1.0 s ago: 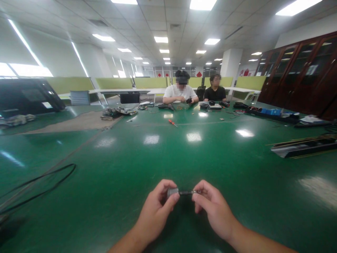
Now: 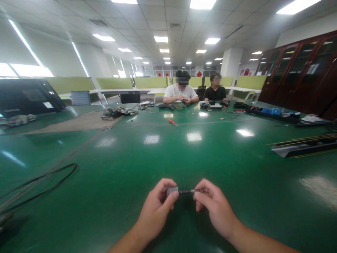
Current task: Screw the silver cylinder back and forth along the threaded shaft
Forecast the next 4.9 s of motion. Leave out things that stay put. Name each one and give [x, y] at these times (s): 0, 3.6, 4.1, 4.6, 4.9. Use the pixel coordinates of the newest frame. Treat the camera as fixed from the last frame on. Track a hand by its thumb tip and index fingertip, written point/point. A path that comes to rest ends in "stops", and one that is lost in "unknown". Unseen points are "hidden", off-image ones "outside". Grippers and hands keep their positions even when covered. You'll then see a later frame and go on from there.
silver cylinder on dark threaded shaft: [180, 191] hidden hidden [156, 206] [185, 197]
right hand: [195, 193]/[197, 196] [178, 250]/[173, 237] outside/[172, 241] [198, 217]/[185, 198] [202, 209]/[190, 184]

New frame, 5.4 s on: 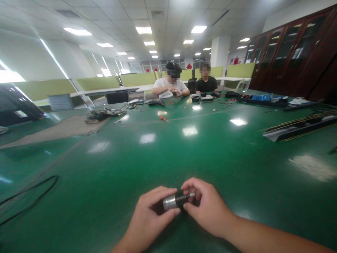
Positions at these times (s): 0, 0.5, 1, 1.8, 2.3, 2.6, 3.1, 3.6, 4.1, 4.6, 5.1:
silver cylinder on dark threaded shaft: [176, 200] [178, 202] [179, 205] stops
left hand: [178, 208]/[179, 193] [179, 212]/[177, 199] [180, 215]/[178, 201] stops
right hand: [189, 207]/[181, 193] [184, 210]/[179, 203] [183, 211]/[181, 206] [184, 214]/[184, 209] [184, 215]/[184, 209] [184, 214]/[185, 209] stops

